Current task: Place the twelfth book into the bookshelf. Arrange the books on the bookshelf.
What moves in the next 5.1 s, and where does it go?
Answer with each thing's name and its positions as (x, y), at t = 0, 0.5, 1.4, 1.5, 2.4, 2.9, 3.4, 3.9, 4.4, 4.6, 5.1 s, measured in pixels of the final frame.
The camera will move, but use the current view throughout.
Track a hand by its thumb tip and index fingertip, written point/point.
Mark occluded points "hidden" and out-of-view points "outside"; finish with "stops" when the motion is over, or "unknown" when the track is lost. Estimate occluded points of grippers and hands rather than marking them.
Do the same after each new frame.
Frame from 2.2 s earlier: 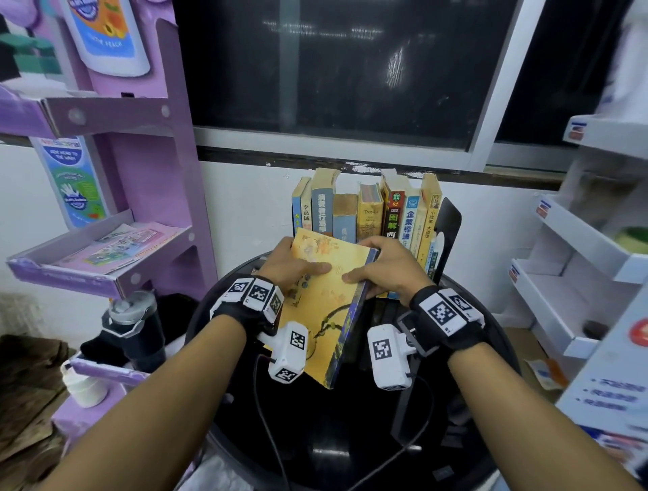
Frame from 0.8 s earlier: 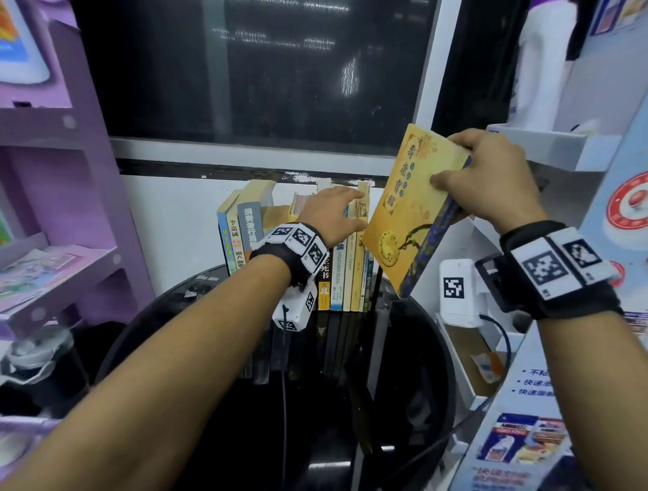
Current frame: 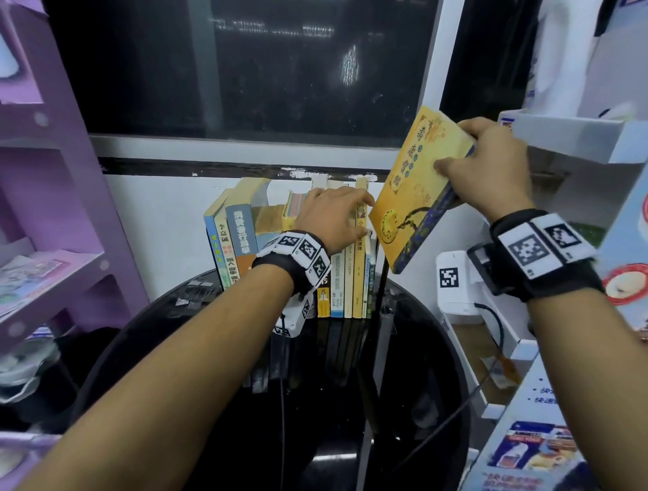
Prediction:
yellow book with dark blue spine: (420, 188) (407, 210) (384, 246) (382, 246) (377, 261) (380, 252) (381, 249) (380, 245) (379, 248) stops
row of assorted upright books: (294, 243) (290, 244) (288, 249) (287, 249) (289, 249) (286, 248) (297, 254) (299, 253) (302, 255) (309, 254) (310, 254)
left hand: (371, 227)/(372, 202) (385, 252)/(364, 202) (366, 269)/(355, 198) (366, 270)/(355, 198) (368, 263)/(359, 194) (360, 246)/(353, 184) (256, 227)/(209, 189) (248, 266)/(219, 223) (254, 265)/(227, 221) (256, 262)/(234, 219) (255, 264)/(235, 223)
right hand: (440, 157)/(450, 130) (430, 186)/(431, 167) (396, 221)/(398, 203) (394, 222)/(396, 204) (379, 213)/(378, 223) (384, 208)/(384, 205) (362, 238)/(381, 225) (351, 272)/(379, 233) (351, 270)/(375, 242) (356, 272)/(377, 245) (355, 276)/(377, 248)

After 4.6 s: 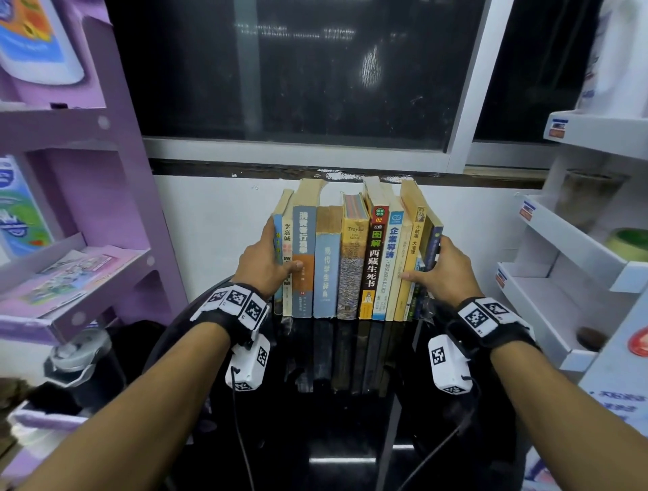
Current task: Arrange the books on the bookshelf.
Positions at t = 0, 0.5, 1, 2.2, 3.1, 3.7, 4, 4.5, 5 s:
left hand: (302, 262)/(281, 219) (301, 264)/(281, 223) (300, 268)/(281, 224) (268, 245)/(255, 206) (291, 210)/(291, 186) (297, 212)/(299, 193) stops
right hand: (401, 274)/(421, 248) (399, 278)/(421, 251) (398, 276)/(422, 251) (399, 256)/(405, 235) (284, 314)/(263, 282) (288, 307)/(265, 277) (288, 308)/(264, 277) (289, 306)/(264, 276) (297, 319)/(272, 285)

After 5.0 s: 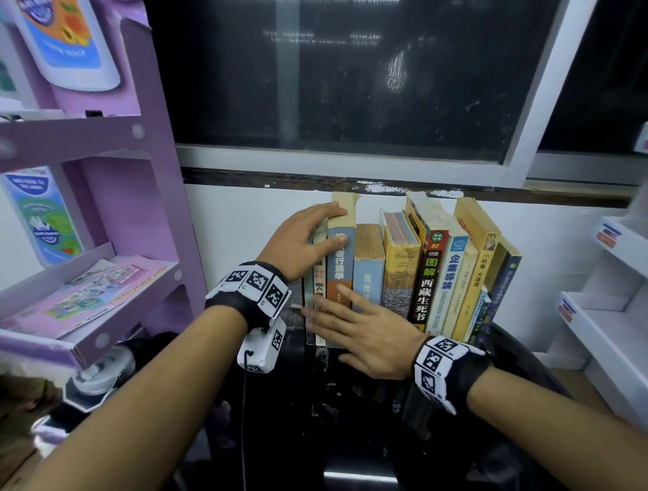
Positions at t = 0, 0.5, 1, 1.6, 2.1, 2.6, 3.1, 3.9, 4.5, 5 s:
left hand: (346, 235)/(345, 211) (395, 244)/(392, 215) (390, 255)/(392, 225) (388, 253)/(391, 224) (392, 243)/(389, 222) (456, 247)/(451, 206) (443, 246)/(447, 210) (445, 246)/(448, 212) (493, 250)/(497, 215) (490, 249)/(498, 215)
right hand: (338, 356)/(311, 315) (367, 358)/(338, 320) (358, 346)/(332, 310) (359, 349)/(331, 312) (379, 352)/(350, 316) (410, 354)/(380, 318) (402, 344)/(376, 310) (405, 348)/(377, 311) (436, 356)/(407, 321) (430, 352)/(403, 316)

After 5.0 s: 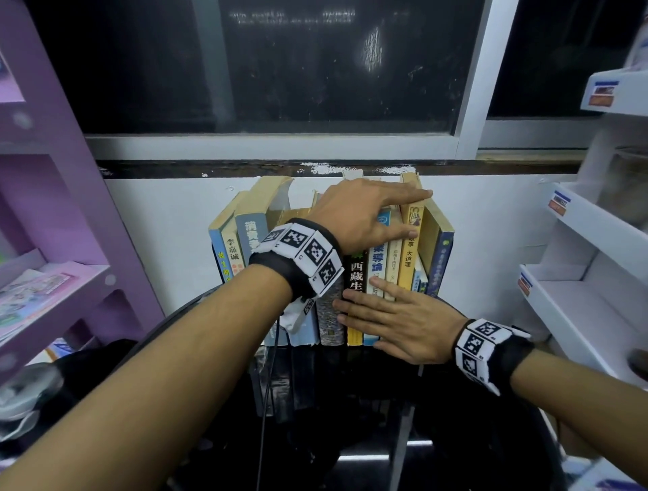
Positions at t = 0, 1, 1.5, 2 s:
right hand: (371, 342)/(341, 307) (384, 346)/(351, 313) (391, 344)/(358, 307) (391, 350)/(358, 312)

